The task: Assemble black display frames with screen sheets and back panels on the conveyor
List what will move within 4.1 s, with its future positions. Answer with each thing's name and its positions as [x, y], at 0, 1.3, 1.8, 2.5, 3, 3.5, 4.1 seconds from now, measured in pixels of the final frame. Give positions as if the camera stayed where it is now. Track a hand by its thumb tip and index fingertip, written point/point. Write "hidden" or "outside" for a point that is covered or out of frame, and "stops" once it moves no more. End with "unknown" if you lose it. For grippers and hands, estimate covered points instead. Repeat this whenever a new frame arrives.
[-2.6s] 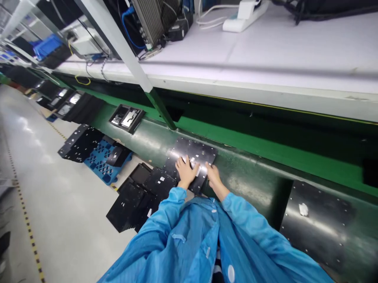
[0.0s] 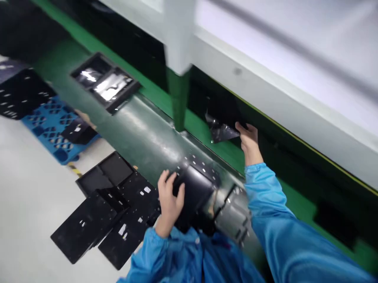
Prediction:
black back panel: [190, 191] [180, 188] stops
black display frame: [234, 214] [234, 214] [234, 214] [234, 214] [234, 214] [233, 218] [230, 222]
glossy black screen sheet: [223, 130] outside [260, 260] [237, 222] [235, 219] [233, 217] [232, 225]
left hand: [182, 186]/[177, 175] outside [268, 272]/[260, 253] [227, 220]/[223, 213] [220, 230]/[215, 221] [217, 234]/[213, 226] [236, 202]/[234, 194]

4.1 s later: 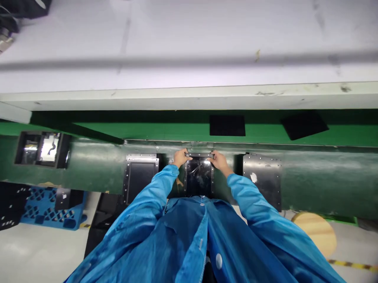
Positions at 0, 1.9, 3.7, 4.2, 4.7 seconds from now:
black back panel: [141, 178] [199, 175] [275, 183] stops
black back panel: hidden [139, 180] [187, 182] [185, 176] [163, 171]
left hand: [191, 159]/[188, 154] [190, 178]/[190, 176] [179, 184]/[177, 175] [181, 185]/[184, 182] [144, 180]/[147, 180]
right hand: [208, 159]/[210, 155] [212, 171]/[212, 174] [184, 177]/[186, 176] [179, 177]/[188, 175] [185, 175]/[185, 170]

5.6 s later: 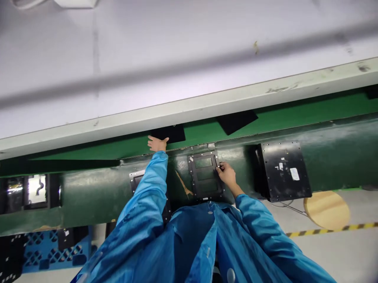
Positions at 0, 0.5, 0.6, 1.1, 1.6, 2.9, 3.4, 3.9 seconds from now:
glossy black screen sheet: [168, 134] [185, 156] [200, 172] [209, 190] [216, 192] [244, 206] [211, 181] [207, 179]
left hand: [168, 138]/[157, 140] [178, 150]/[174, 148] [188, 167]/[184, 161] [205, 196]/[203, 192] [196, 197]/[200, 191] [205, 200]/[205, 195] [203, 194]/[199, 197] [198, 193]/[195, 197]
right hand: [218, 168]/[220, 165] [200, 160]/[194, 167] [201, 161]/[196, 167] [212, 171]/[207, 176] [228, 176]/[211, 186] [226, 196]/[216, 191] [212, 177]/[213, 173] [208, 173]/[211, 169]

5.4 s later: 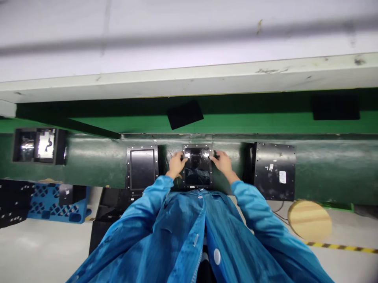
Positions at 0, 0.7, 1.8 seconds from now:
black back panel: [142, 167] [142, 167] [196, 163]
left hand: [187, 161]/[184, 158] [181, 151]/[177, 146] unknown
right hand: [211, 160]/[214, 156] [208, 147]/[212, 144] [208, 163]/[209, 164]

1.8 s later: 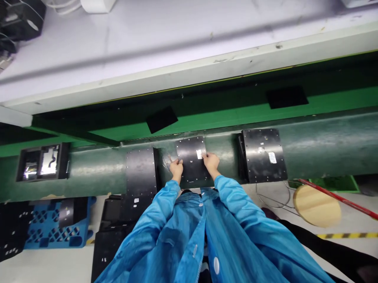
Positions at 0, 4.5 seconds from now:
black back panel: [192, 159] [266, 152]
glossy black screen sheet: [162, 119] [121, 118]

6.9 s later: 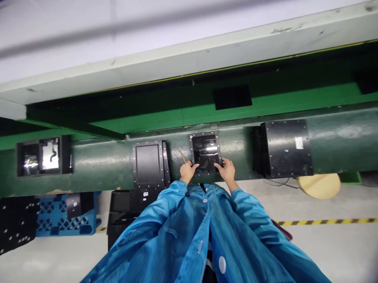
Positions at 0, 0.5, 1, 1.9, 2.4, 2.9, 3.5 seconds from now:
black back panel: [148, 164] [148, 164] [148, 164] [148, 164] [148, 164] [147, 158] [172, 167]
black display frame: [206, 153] [206, 153] [217, 164] [209, 160] [218, 165] [207, 179] [207, 179]
glossy black screen sheet: [206, 153] [206, 153] [215, 163] [209, 160] [216, 164] [208, 174] [208, 174]
left hand: [198, 166]/[192, 167] [199, 169]/[192, 168] [207, 182]/[204, 183] [196, 149]/[192, 152] [176, 180]/[170, 183] [142, 178]/[138, 180] [181, 195]/[186, 189]
right hand: [216, 164]/[222, 160] [217, 168]/[223, 168] [228, 175]/[231, 172] [212, 143]/[216, 140] [215, 140]/[219, 134] [213, 158]/[214, 156] [177, 148]/[183, 149]

